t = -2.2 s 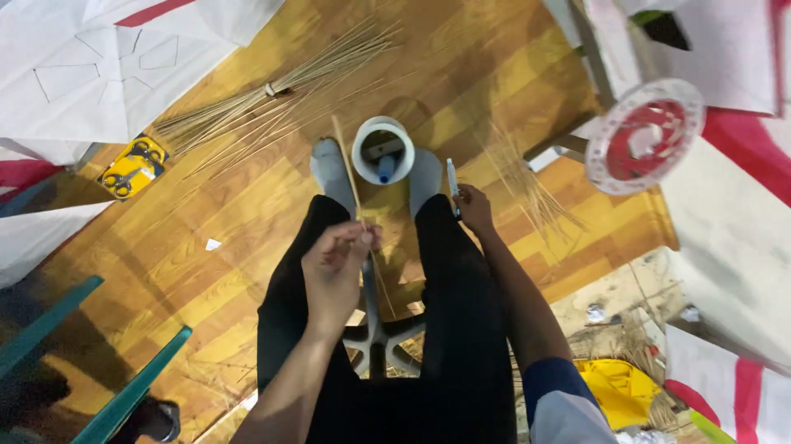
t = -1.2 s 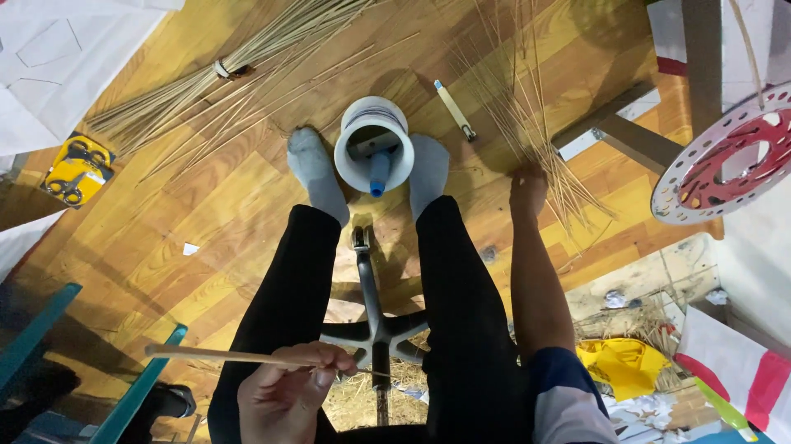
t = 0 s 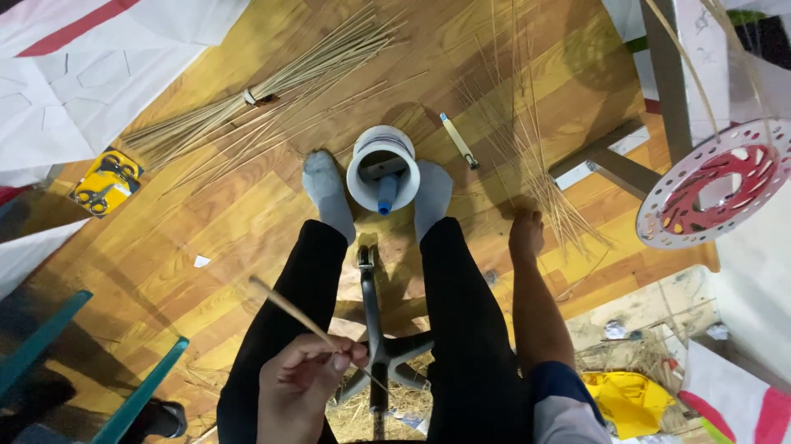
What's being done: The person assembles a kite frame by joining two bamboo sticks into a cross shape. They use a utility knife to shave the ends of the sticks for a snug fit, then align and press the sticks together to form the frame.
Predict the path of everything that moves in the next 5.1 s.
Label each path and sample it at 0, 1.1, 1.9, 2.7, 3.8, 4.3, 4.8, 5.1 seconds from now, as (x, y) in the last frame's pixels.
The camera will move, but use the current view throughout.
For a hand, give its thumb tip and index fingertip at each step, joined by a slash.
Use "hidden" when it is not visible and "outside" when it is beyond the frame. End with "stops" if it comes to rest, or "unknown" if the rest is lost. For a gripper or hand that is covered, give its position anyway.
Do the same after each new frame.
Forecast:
bamboo cross spar stick: (514, 185) outside hidden hidden hidden hidden hidden hidden
right hand: (522, 222)/(527, 211) outside unknown

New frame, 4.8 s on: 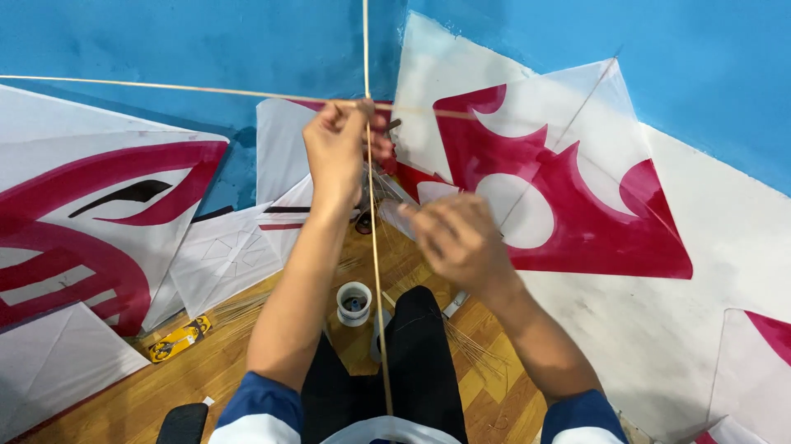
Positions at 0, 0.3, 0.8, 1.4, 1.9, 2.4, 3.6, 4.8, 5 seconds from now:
bamboo spine stick: (372, 191) (361, 207) (358, 227) (365, 238) (365, 241) (365, 239) (371, 241) (430, 150) (437, 168)
bamboo cross spar stick: (352, 104) (335, 80) (328, 100) (331, 107) (333, 109) (336, 108) (343, 112) (405, 158) (419, 175)
left hand: (369, 108)/(373, 107) (347, 75)/(350, 89) (346, 100)/(350, 101) (350, 107)/(352, 110) (350, 109)/(354, 114) (352, 107)/(354, 112) (357, 111)/(360, 115) (424, 165)/(431, 154) (436, 179)/(439, 168)
right hand: (414, 225)/(407, 219) (359, 314)/(354, 303) (353, 409)/(344, 389) (380, 438)/outside outside/(397, 435) (390, 441)/(399, 434) (387, 434)/(410, 434) (451, 179)/(456, 145) (453, 186)/(444, 180)

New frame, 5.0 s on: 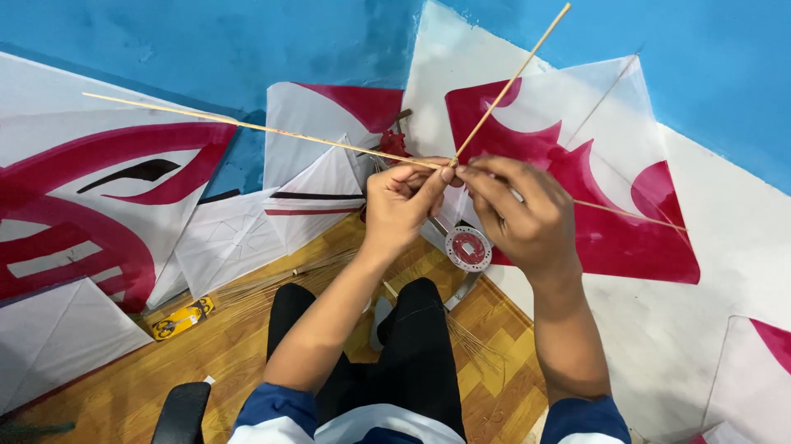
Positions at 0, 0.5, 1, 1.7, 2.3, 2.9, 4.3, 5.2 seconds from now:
bamboo spine stick: (454, 160) (449, 175) (448, 173) (376, 203) (358, 237) (363, 244) (334, 212) (403, 201)
bamboo cross spar stick: (435, 166) (432, 174) (429, 171) (354, 64) (328, 98) (334, 116) (308, 80) (390, 194)
left hand: (451, 171)/(455, 161) (449, 180)/(452, 165) (448, 177)/(450, 165) (374, 60)/(381, 75) (346, 100)/(348, 100) (345, 112)/(351, 115) (325, 76)/(329, 85) (408, 201)/(411, 189)
right hand: (469, 180)/(460, 173) (474, 182)/(466, 181) (476, 181)/(468, 180) (388, 284)/(355, 278) (347, 385)/(349, 369) (362, 413)/(358, 381) (397, 425)/(356, 385) (433, 201)/(424, 198)

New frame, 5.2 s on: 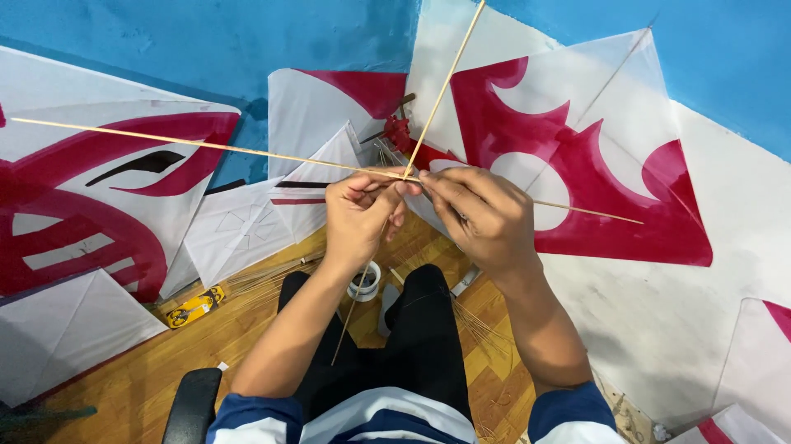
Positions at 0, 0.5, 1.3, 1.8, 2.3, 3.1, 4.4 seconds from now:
bamboo spine stick: (403, 183) (402, 184) (401, 187) (386, 174) (387, 194) (359, 182) (325, 168)
bamboo cross spar stick: (389, 175) (388, 177) (388, 177) (371, 95) (348, 54) (342, 53) (316, 151)
left hand: (409, 182)/(411, 170) (406, 184)/(407, 172) (405, 183)/(406, 173) (398, 97)/(403, 98) (363, 51)/(367, 55) (352, 52)/(356, 55) (329, 150)/(333, 141)
right hand: (434, 182)/(424, 179) (432, 184)/(420, 181) (427, 184)/(414, 184) (416, 195)/(396, 181) (366, 358)/(356, 336) (351, 394)/(326, 395) (374, 159)/(351, 149)

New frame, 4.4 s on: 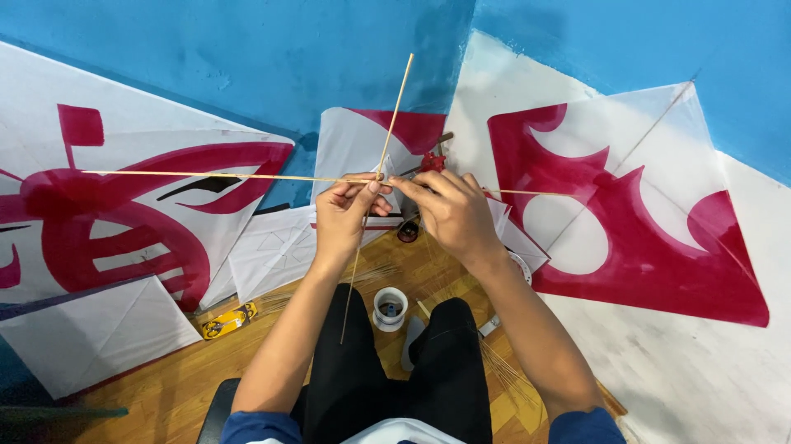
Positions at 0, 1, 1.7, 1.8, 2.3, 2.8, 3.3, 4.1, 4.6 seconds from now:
bamboo spine stick: (371, 197) (367, 198) (349, 193) (347, 192) (336, 183) (340, 187) (359, 197) (368, 196) (374, 198)
bamboo cross spar stick: (365, 181) (357, 181) (339, 174) (337, 173) (328, 170) (329, 170) (345, 178) (354, 181) (364, 182)
left hand: (376, 181)/(380, 174) (261, 183)/(267, 161) (220, 174)/(235, 164) (216, 172)/(228, 161) (184, 179)/(182, 163) (168, 198)/(177, 179) (270, 186)/(279, 171) (311, 205)/(318, 203) (383, 195)/(379, 180)
right hand: (417, 191)/(396, 182) (415, 190)/(391, 182) (447, 185)/(437, 172) (457, 181)/(448, 169) (469, 186)/(460, 176) (465, 193)/(456, 184) (445, 191)/(446, 176) (395, 192)/(384, 184) (404, 189)/(390, 184)

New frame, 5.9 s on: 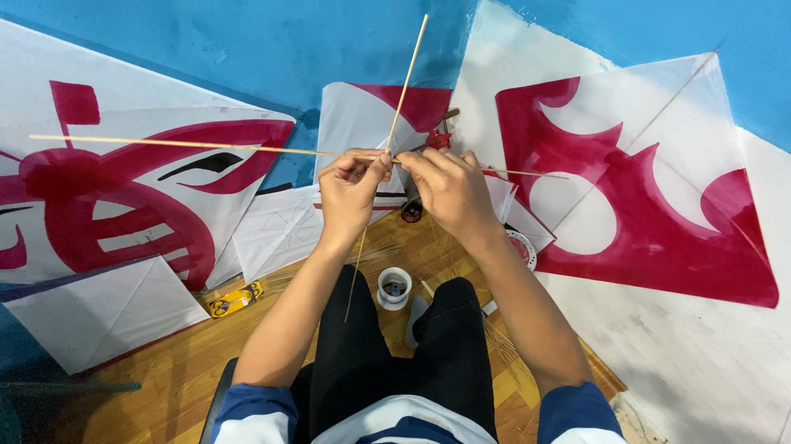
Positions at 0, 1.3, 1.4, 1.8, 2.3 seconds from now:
bamboo spine stick: (381, 170) (392, 238) (394, 238) (384, 238) (396, 134)
bamboo cross spar stick: (371, 157) (382, 107) (383, 107) (380, 105) (389, 115)
left hand: (391, 155)/(389, 163) (390, 106)/(389, 108) (392, 107)/(388, 110) (387, 105)/(387, 106) (400, 119)/(397, 128)
right hand: (408, 167)/(399, 164) (383, 384)/(369, 350) (391, 387)/(373, 350) (378, 405)/(364, 385) (449, 241)/(448, 211)

